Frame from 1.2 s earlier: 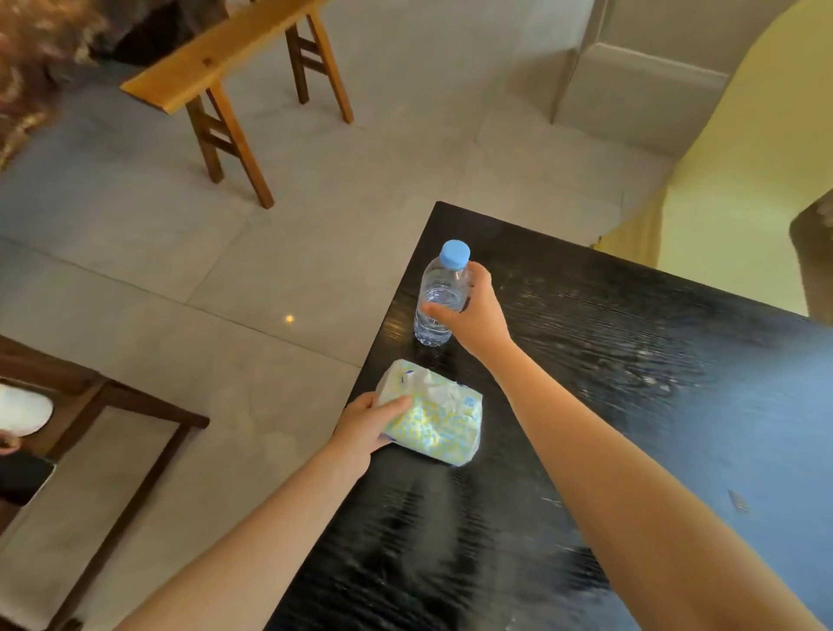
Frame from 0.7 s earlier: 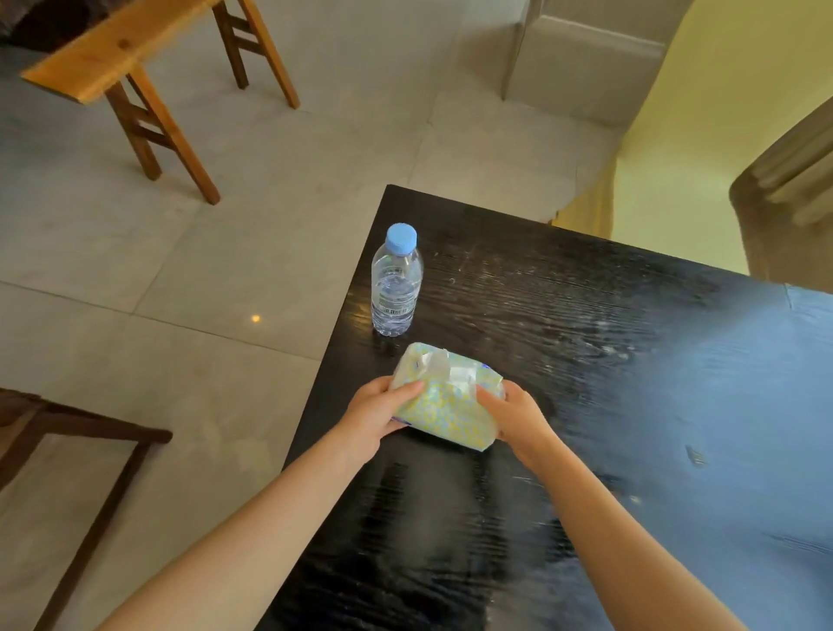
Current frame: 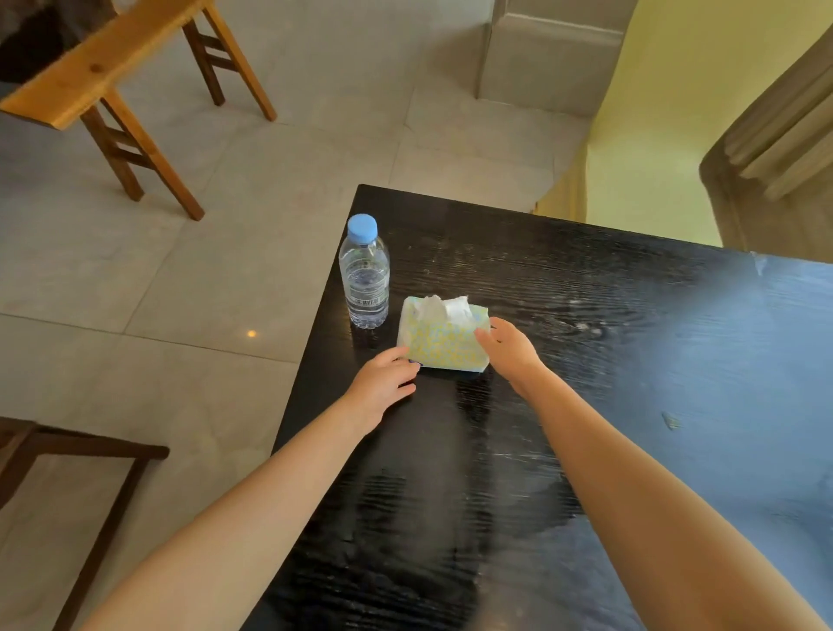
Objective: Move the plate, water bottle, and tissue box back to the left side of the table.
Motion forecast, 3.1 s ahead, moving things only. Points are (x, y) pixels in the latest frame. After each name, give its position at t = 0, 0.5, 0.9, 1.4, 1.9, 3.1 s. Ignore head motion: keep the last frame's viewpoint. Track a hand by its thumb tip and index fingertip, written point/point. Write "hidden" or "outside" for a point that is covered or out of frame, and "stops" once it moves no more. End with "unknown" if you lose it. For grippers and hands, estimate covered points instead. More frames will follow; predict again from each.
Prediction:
clear patterned glass plate: hidden outside outside outside (818, 496) (544, 373)
left hand: (418, 368)/(408, 350) (437, 380)/(419, 350) (639, 475)/(639, 472) outside outside (530, 434)/(506, 399)
right hand: (478, 330)/(484, 321) (499, 367)/(512, 330) (758, 516)/(749, 527) outside outside (631, 436)/(622, 442)

